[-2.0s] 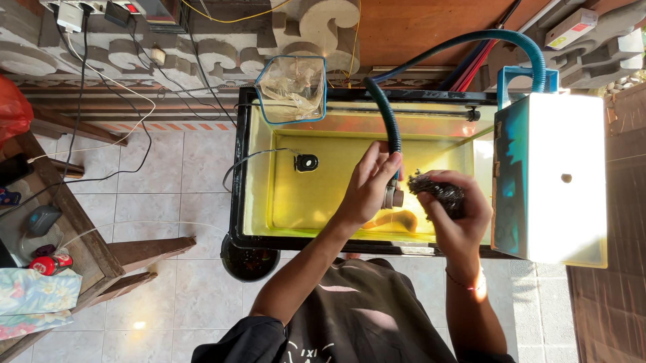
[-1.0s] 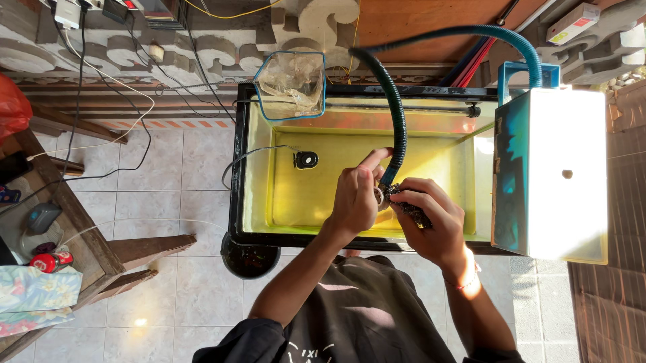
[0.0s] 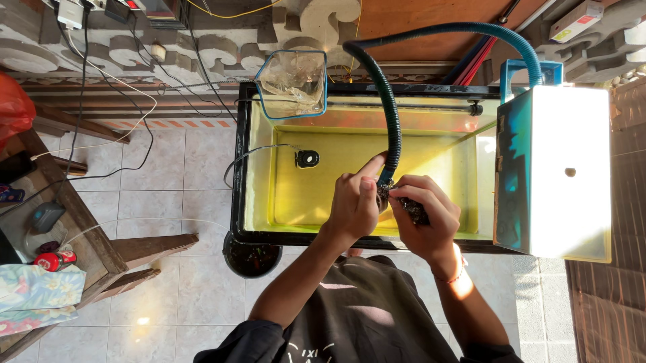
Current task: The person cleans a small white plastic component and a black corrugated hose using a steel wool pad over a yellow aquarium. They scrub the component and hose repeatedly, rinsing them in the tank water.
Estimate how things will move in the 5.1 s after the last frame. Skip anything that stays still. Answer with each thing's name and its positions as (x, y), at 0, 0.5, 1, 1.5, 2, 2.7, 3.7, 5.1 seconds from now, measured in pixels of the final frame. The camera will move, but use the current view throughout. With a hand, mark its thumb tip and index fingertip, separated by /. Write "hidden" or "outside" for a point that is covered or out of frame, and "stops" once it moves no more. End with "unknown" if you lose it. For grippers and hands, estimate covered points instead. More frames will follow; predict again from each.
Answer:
steel wool pad: (409, 206) (412, 204) (404, 210) (405, 208) (422, 199) (425, 187) (398, 202) (383, 204)
dark blue-black corrugated hose: (355, 46) (357, 58) (356, 61) (357, 49) (350, 52) (349, 44) (346, 31) (346, 33)
small white plastic component: (381, 199) (370, 200) (379, 199) (381, 196) (361, 192) (363, 190) (361, 198) (360, 199)
left hand: (371, 174)/(391, 152) (352, 167)/(382, 147) (371, 172)/(392, 152) (375, 175)/(394, 153) (349, 178)/(371, 144) (381, 185)/(372, 144) (377, 206)/(362, 195) (388, 209)/(370, 197)
right hand: (392, 195)/(397, 189) (392, 195)/(397, 189) (382, 200)/(394, 194) (378, 195)/(394, 191) (397, 189)/(413, 184) (405, 183)/(419, 171) (381, 201)/(388, 182) (375, 204)/(384, 191)

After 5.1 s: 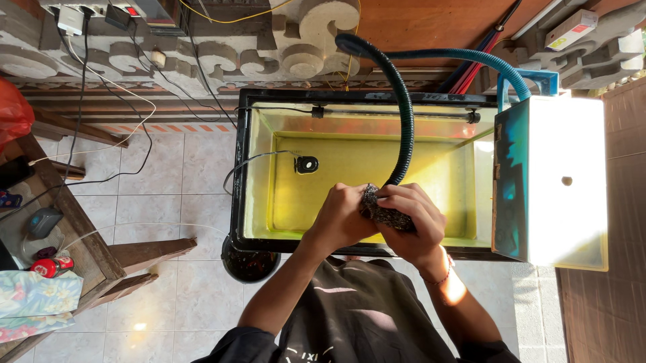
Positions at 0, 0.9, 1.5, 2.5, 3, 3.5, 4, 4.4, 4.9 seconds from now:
steel wool pad: (386, 212) (398, 216) (401, 210) (410, 208) (398, 212) (423, 199) (432, 185) stops
dark blue-black corrugated hose: (348, 43) (345, 42) (345, 47) (345, 54) (344, 57) (345, 66) (349, 71) (347, 69) (346, 65)
left hand: (390, 216)/(372, 204) (383, 214)/(381, 169) (383, 217)/(386, 173) (383, 216)/(383, 172) (382, 224)/(386, 174) (381, 227)/(388, 182) (382, 229)/(389, 187) (380, 227)/(386, 185) (381, 226)/(386, 182)
right hand: (377, 211)/(386, 199) (382, 210)/(395, 200) (385, 201)/(401, 192) (394, 196)/(409, 188) (382, 209)/(397, 198) (408, 191)/(424, 183) (414, 175)/(435, 170) (407, 172)/(428, 167) (409, 175)/(431, 170)

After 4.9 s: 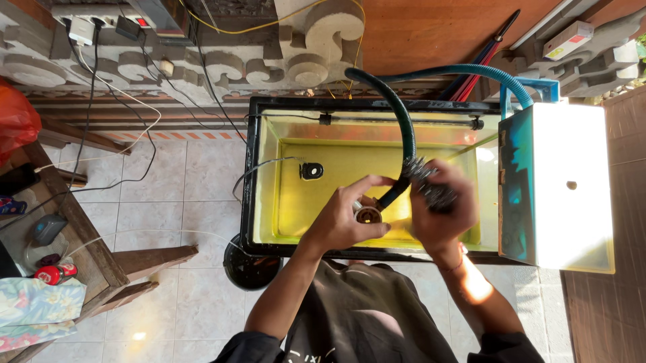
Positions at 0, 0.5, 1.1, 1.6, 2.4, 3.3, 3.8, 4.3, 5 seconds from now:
steel wool pad: (432, 190) (420, 204) (424, 194) (403, 203) (391, 212) (394, 198) (387, 208) (382, 204) (386, 197)
dark blue-black corrugated hose: (353, 74) (350, 79) (366, 93) (367, 87) (367, 88) (363, 90) (361, 89) (362, 89) (369, 87)
small white plastic component: (367, 214) (365, 210) (367, 207) (367, 201) (364, 198) (368, 194) (364, 189) (357, 187) (366, 178)
left hand: (387, 229)/(392, 186) (384, 224)/(390, 179) (379, 212)/(390, 188) (369, 200)/(384, 181) (353, 175)/(377, 189) (362, 171)/(367, 191) (355, 173)/(370, 185) (347, 167)/(367, 177) (356, 168)/(372, 171)
right hand: (414, 179)/(436, 174) (399, 195)/(420, 194) (403, 187)/(423, 183) (388, 199)/(393, 181) (373, 202)/(380, 190) (374, 190)/(384, 182) (370, 192)/(381, 185) (366, 192)/(376, 182) (372, 185)/(381, 175)

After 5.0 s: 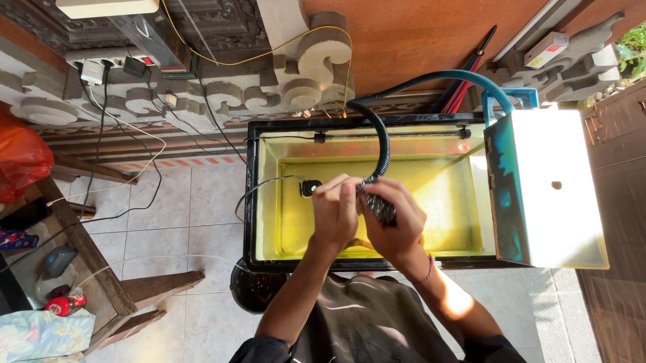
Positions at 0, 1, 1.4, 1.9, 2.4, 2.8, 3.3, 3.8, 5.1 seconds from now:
steel wool pad: (378, 207) (382, 213) (377, 198) (336, 199) (342, 204) (347, 208) (343, 186) (379, 184) (373, 217)
dark blue-black corrugated hose: (355, 104) (361, 111) (355, 111) (331, 104) (336, 98) (349, 99) (363, 87) (392, 87) (388, 72)
small white plastic component: (358, 190) (348, 196) (320, 196) (297, 181) (278, 180) (282, 185) (294, 188) (335, 195) (338, 203)
left hand: (347, 180)/(364, 183) (326, 181)/(358, 176) (322, 176)/(335, 180) (304, 196)/(312, 187) (282, 187)/(293, 167) (291, 189)/(286, 163) (296, 186)/(306, 173) (337, 191)/(356, 191) (357, 203)/(351, 203)
right hand: (365, 197)/(372, 186) (368, 209)/(371, 198) (369, 207)/(366, 187) (342, 204)/(336, 193) (369, 198)/(362, 190) (343, 213)/(340, 202) (343, 204)/(339, 185) (373, 196)/(381, 175) (368, 234)/(379, 232)

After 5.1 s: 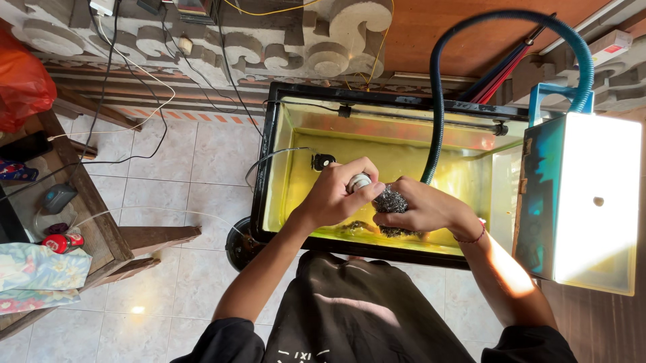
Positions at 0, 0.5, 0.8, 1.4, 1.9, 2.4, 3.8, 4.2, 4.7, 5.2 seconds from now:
steel wool pad: (391, 204) (371, 202) (369, 200) (363, 200) (372, 199) (354, 204) (366, 225) (382, 223) (361, 217) hidden
dark blue-black corrugated hose: (438, 48) (437, 49) (434, 59) (432, 54) (436, 53) (427, 63) (433, 64) (431, 59) (434, 59) (402, 104)
small white plastic component: (359, 184) (355, 180) (353, 173) (347, 177) (341, 180) (333, 180) (314, 183) (321, 185) (305, 186) (284, 189)
left hand: (381, 187)/(371, 186) (362, 160)/(359, 177) (366, 165)/(360, 173) (357, 159)/(353, 173) (356, 183)/(351, 181) (340, 161)/(336, 178) (314, 168)/(318, 179) (324, 172)/(326, 182) (310, 174)/(313, 183) (285, 177)/(291, 184)
right hand: (383, 220)/(393, 219) (363, 204)/(375, 193) (373, 203)/(378, 187) (366, 204)/(373, 191) (362, 214)/(369, 214) (360, 210)/(363, 191) (353, 225)/(361, 221) (371, 222)/(378, 220) (354, 221)/(360, 215) (303, 205)/(293, 201)

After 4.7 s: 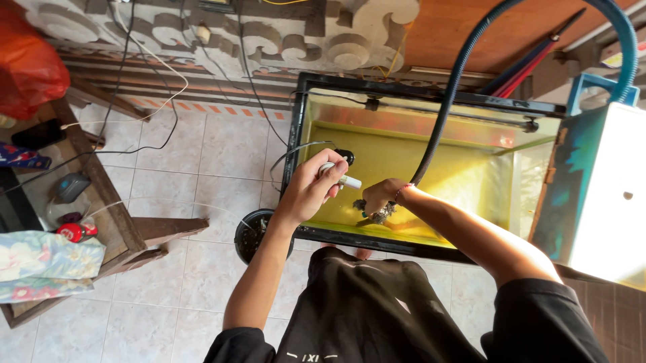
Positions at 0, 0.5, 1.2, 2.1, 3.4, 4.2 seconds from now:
steel wool pad: (380, 213) hidden hidden (449, 165) (413, 160) (412, 150)
dark blue-black corrugated hose: (464, 52) (434, 98) (423, 119) (471, 118) stops
small white plastic component: (337, 176) (315, 179) (327, 175) (392, 156) (386, 143) (382, 149)
left hand: (344, 164)/(344, 174) (318, 167)/(321, 175) (325, 162)/(322, 159) (394, 142)/(388, 154) (380, 140)/(382, 146) (379, 145)/(380, 151)
right hand: (373, 216)/(378, 210) (323, 199)/(312, 194) (341, 192)/(338, 188) (437, 167)/(438, 144) (408, 156)/(413, 147) (404, 165)/(406, 145)

